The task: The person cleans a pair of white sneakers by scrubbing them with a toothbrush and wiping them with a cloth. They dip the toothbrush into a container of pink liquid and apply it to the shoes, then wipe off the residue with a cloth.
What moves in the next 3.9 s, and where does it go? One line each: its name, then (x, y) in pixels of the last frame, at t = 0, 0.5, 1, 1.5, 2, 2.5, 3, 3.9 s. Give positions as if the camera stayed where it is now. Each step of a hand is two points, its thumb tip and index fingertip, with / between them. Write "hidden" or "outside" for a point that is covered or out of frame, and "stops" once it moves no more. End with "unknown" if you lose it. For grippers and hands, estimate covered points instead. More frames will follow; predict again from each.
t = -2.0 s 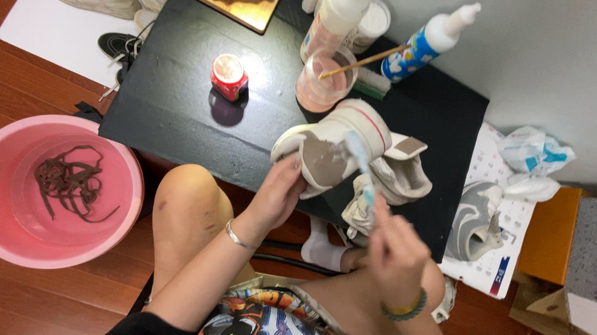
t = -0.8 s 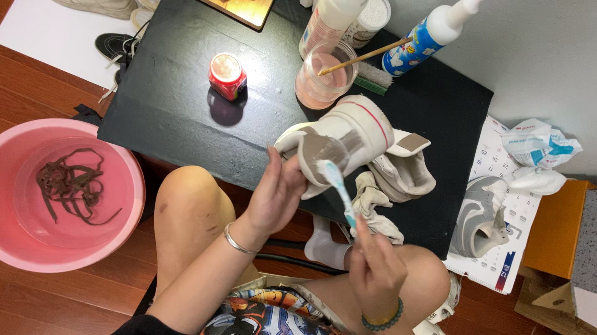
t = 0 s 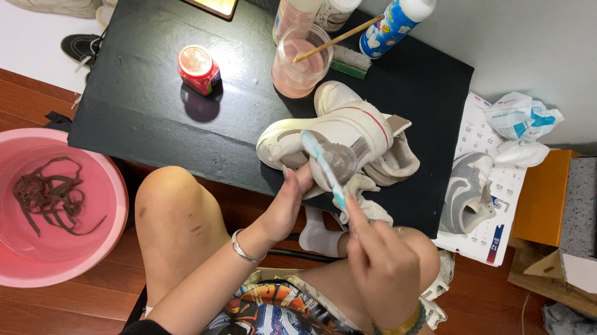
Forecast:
white sneaker with taupe heel and swoosh: (331, 144) (325, 137) (319, 120) (319, 143) (323, 154) (326, 152) (280, 111) (291, 135)
white and teal toothbrush: (331, 179) (348, 173) (327, 171) (373, 157) (381, 166) (393, 161) (309, 171) (304, 179)
off-white cleaning cloth: (367, 200) (367, 200) (367, 200) (367, 200) (367, 200) (367, 200) (367, 200) (382, 158)
left hand: (287, 169)/(334, 156) (255, 149)/(320, 139) (232, 127)/(307, 115) (250, 161)/(310, 152) (254, 174)/(313, 162) (251, 163)/(315, 160) (159, 120)/(262, 112) (206, 97)/(281, 103)
right hand: (364, 236)/(358, 200) (347, 219)/(351, 195) (341, 213)/(343, 192) (388, 213)/(389, 182) (396, 219)/(398, 190) (398, 208)/(404, 183) (314, 189)/(315, 174) (374, 162)/(405, 149)

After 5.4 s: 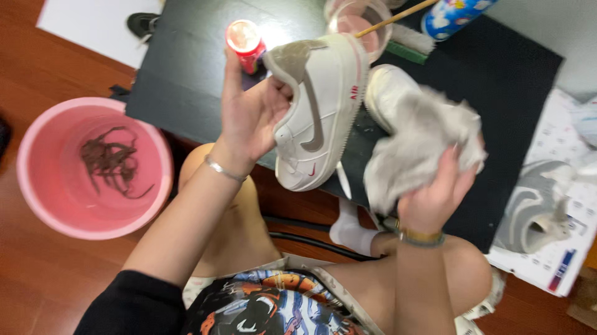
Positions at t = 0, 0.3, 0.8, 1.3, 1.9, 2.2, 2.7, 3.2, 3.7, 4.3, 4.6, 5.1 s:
white sneaker with taupe heel and swoosh: (320, 110) (305, 122) (315, 127) (326, 131) (331, 117) (327, 117) (339, 112) (326, 115) (324, 107) (323, 103) (326, 103) (309, 110)
off-white cleaning cloth: (424, 147) (350, 84) (359, 118) (474, 148) (325, 174) (326, 185) (319, 161) (337, 197) (324, 154) (333, 138) (310, 147) (362, 176)
left hand: (222, 48)/(308, 58) (223, 49)/(308, 67) (231, 54)/(321, 83) (236, 59)/(325, 88) (238, 42)/(328, 84) (243, 41)/(336, 71) (258, 49)/(345, 69) (244, 37)/(325, 65) (233, 44)/(312, 61) (234, 50)/(313, 55) (240, 57)/(314, 57) (204, 57)/(280, 57)
right hand: (448, 155)/(460, 129) (336, 121)/(342, 89) (346, 159)/(345, 143) (525, 170)/(543, 131) (321, 181)/(318, 170) (326, 184)/(321, 165) (322, 187)/(310, 171) (353, 181)/(358, 163) (315, 178)/(302, 156) (328, 159)/(317, 131) (334, 158)/(320, 136) (402, 184)/(387, 167)

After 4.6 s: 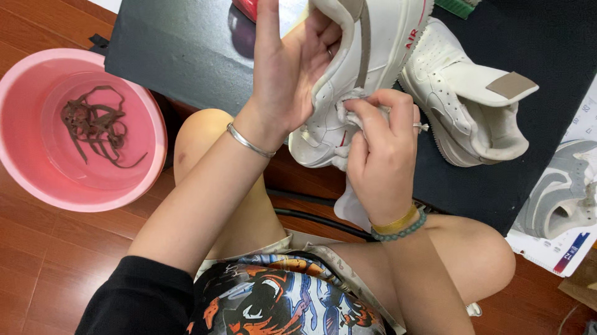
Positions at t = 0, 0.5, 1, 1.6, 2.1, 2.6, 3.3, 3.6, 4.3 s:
white sneaker with taupe heel and swoosh: (364, 63) (344, 71) (352, 53) (356, 29) (403, 112) (352, 158) (337, 167) (394, 169) (376, 135)
off-white cleaning cloth: (354, 121) (419, 170) (394, 152) (409, 148) (515, 200) (460, 165) (402, 184) outside (432, 179)
left hand: outside/(354, 1) outside outside/(324, 5) outside (271, 73)/(374, 96) (371, 252)/(412, 169) (363, 239)/(407, 210) (361, 220)/(398, 206) (370, 234)/(388, 205)
right hand: (366, 133)/(353, 106) (441, 167)/(427, 147) (405, 143)/(413, 131) (458, 152)/(463, 162) (568, 194)/(540, 168) (412, 207)/(415, 176) (417, 150)/(403, 152) outside (350, 256)/(351, 222)

